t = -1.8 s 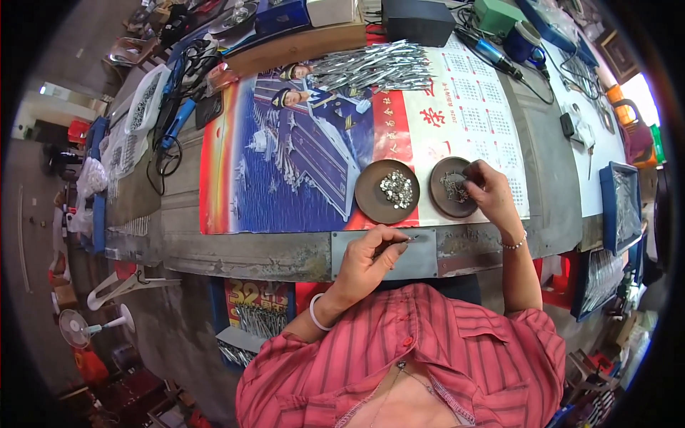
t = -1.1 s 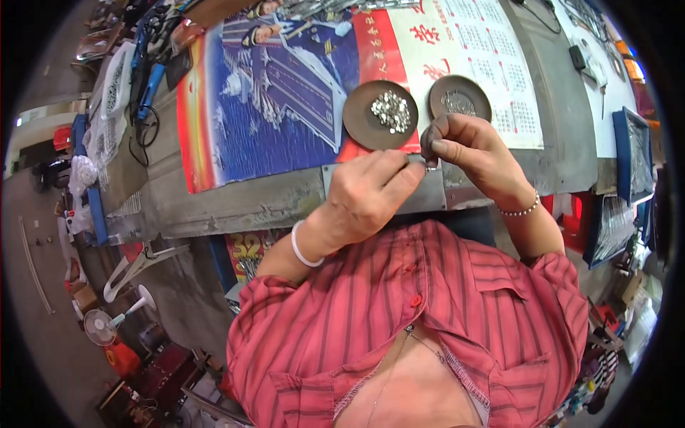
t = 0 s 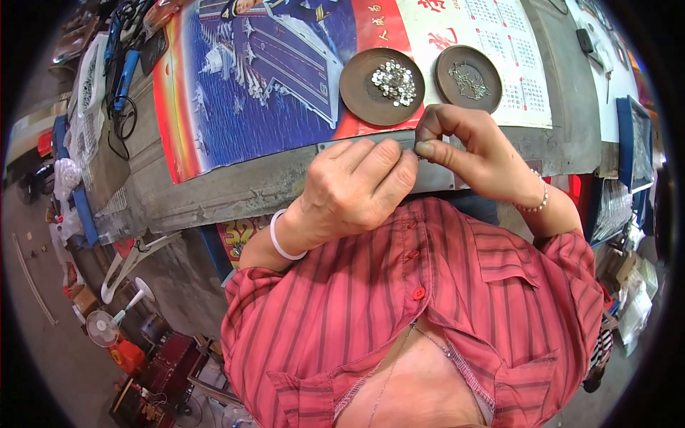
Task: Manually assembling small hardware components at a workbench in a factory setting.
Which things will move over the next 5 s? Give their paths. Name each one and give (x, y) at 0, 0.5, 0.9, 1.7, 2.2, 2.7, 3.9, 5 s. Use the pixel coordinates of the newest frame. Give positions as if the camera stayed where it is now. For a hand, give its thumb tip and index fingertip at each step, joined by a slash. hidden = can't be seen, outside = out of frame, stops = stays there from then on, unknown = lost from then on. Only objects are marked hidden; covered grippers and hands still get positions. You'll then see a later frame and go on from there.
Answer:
slim metal tool: (417, 156) (411, 150) (409, 152) (373, 150) (355, 149) (357, 152) (380, 147) (411, 162)
left hand: (395, 172)/(403, 155) (390, 167)/(394, 150) (383, 174)/(390, 156) (378, 169)/(378, 157) (357, 156)/(356, 145) (362, 160)/(360, 151) (374, 154)/(381, 134) (405, 172)/(407, 156)
right hand: (422, 152)/(430, 146) (418, 134)/(419, 138) (413, 142)/(422, 141) (408, 173)/(407, 151) (416, 120)/(409, 104) (409, 125)/(405, 107) (400, 161)/(403, 149) (412, 163)/(419, 150)

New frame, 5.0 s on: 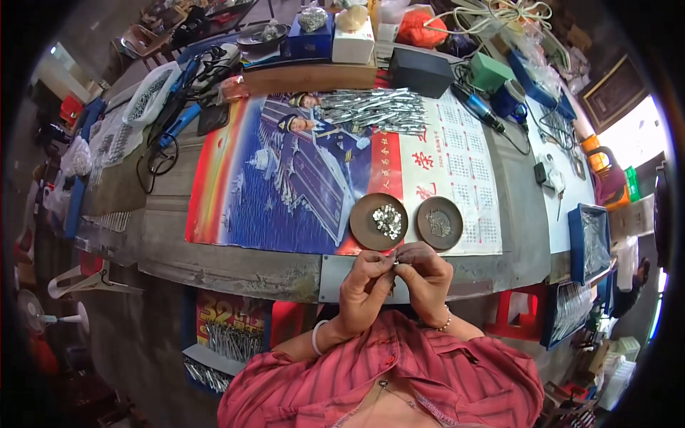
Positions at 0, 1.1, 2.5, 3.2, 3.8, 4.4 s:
left hand: (388, 276)/(393, 263) (397, 289)/(401, 272) (377, 275)/(384, 266) (366, 272)/(381, 266) (395, 279)/(401, 264) (388, 274)/(388, 254)
right hand: (395, 268)/(401, 260) (446, 222)/(449, 213) (443, 269)/(444, 271) (434, 274)/(437, 274) (413, 279)/(417, 272) (392, 263)/(397, 262)

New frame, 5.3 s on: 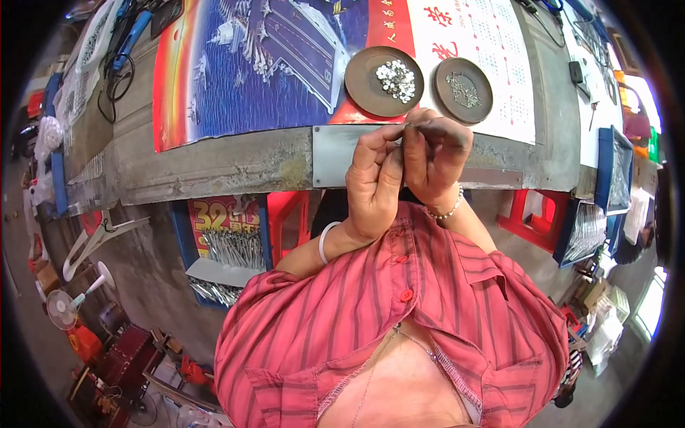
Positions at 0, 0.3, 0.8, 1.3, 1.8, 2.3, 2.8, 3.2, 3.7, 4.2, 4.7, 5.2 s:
slim metal tool: (405, 134) (401, 139) (390, 134) (399, 146) (387, 141) (395, 152) (304, 197) hidden hidden hidden hidden hidden
left hand: (397, 155)/(396, 128) (399, 154)/(393, 125) (386, 153)/(381, 123) (388, 163)/(388, 133) (382, 163)/(379, 129) (386, 167)/(386, 134) (296, 204)/(292, 187) (197, 237)/(195, 237) (203, 243)/(203, 235) (173, 204)/(170, 195) outside outside
right hand: (398, 131)/(425, 122) (433, 115)/(412, 115) (388, 144)/(396, 139) (393, 151)/(402, 144) (387, 155)/(393, 148) (404, 139)/(396, 135) (366, 142)/(348, 144) (328, 189)/(333, 179) (340, 187)/(345, 180) (435, 139)/(438, 137) (474, 155)/(477, 152) (465, 159)/(470, 156)

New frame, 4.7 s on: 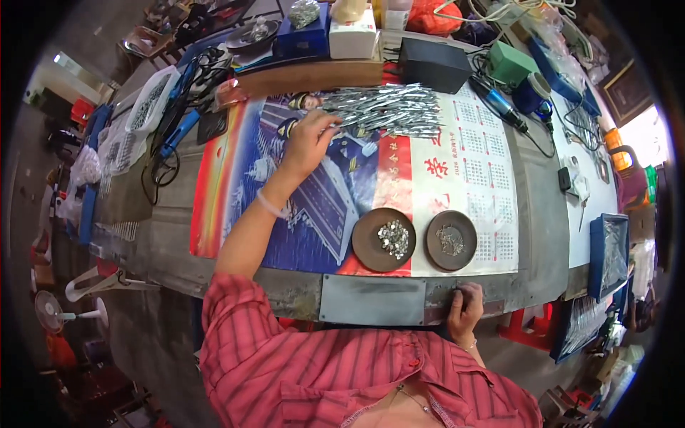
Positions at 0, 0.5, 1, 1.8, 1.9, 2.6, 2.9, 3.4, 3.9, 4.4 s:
slim metal tool: hidden hidden hidden hidden hidden hidden hidden hidden (353, 119) (327, 155)
left hand: (334, 131)/(337, 122) (347, 114)/(345, 107) (352, 143)/(351, 136) (355, 98)/(358, 97) (354, 99)/(356, 96) (363, 182)/(367, 174) (348, 132)/(346, 124) (332, 129)/(329, 123) (345, 126)/(341, 119) (317, 158)/(314, 150)

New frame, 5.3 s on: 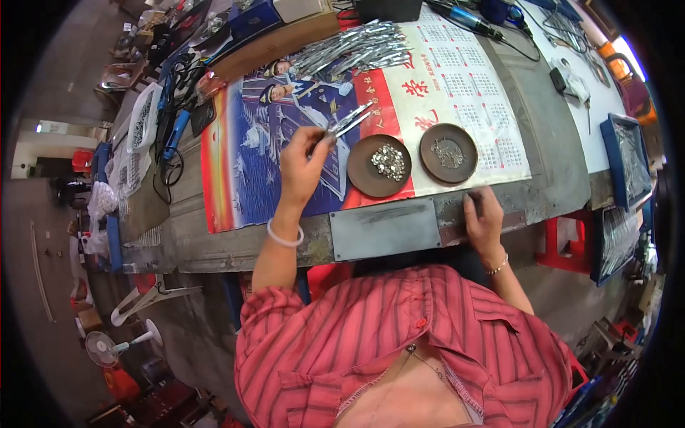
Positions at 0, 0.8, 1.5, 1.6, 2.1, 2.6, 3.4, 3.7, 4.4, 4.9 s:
slim metal tool: (352, 125) (401, 229) (402, 225) (403, 223) (418, 216) (419, 230) hidden hidden (347, 190) (362, 198)
left hand: (328, 140)/(326, 133) (398, 239)/(401, 222) (399, 227)/(405, 216) (400, 225)/(407, 216) (408, 222)/(409, 213) (410, 234)/(408, 222) (379, 211)/(373, 197) (358, 193)/(356, 179) (336, 191)/(335, 178) (348, 199)/(350, 187)
right hand: (469, 198)/(471, 195) (449, 155)/(454, 149) (452, 149)/(450, 143) (454, 146)/(450, 142) (442, 186)/(436, 179) (422, 215)/(415, 208) (388, 209)/(382, 198) (370, 179)/(380, 171) (393, 54)/(392, 54) (392, 43)/(385, 37)

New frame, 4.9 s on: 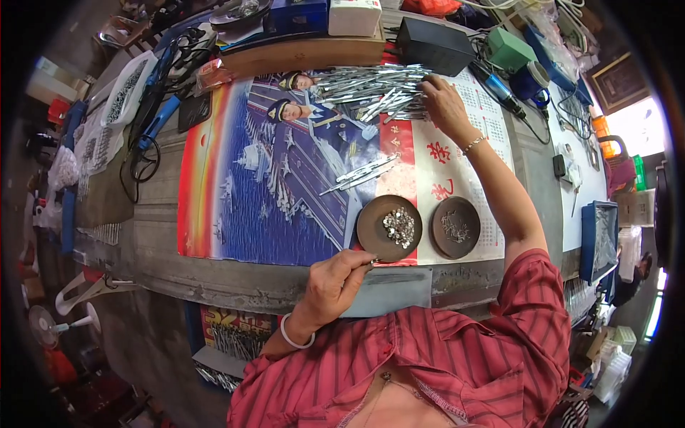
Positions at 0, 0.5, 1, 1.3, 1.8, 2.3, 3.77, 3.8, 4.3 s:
slim metal tool: (370, 262) (368, 279) (371, 288) (364, 288) (362, 278) (359, 291) (395, 289) (397, 284) (401, 289)
left hand: (362, 265)/(368, 255) (359, 282)/(366, 274) (367, 295)/(372, 284) (363, 295)/(367, 283) (362, 283)/(366, 273) (352, 276)/(364, 267) (395, 295)/(397, 279) (394, 293)/(397, 278) (398, 294)/(403, 279)
right hand: (427, 96)/(422, 88) (435, 189)/(435, 184) (413, 254)/(414, 247) (404, 253)/(405, 249) (401, 258)/(403, 253) (398, 284)/(402, 278) (400, 287)/(405, 278) (399, 285)/(405, 276) (403, 284)/(412, 282)

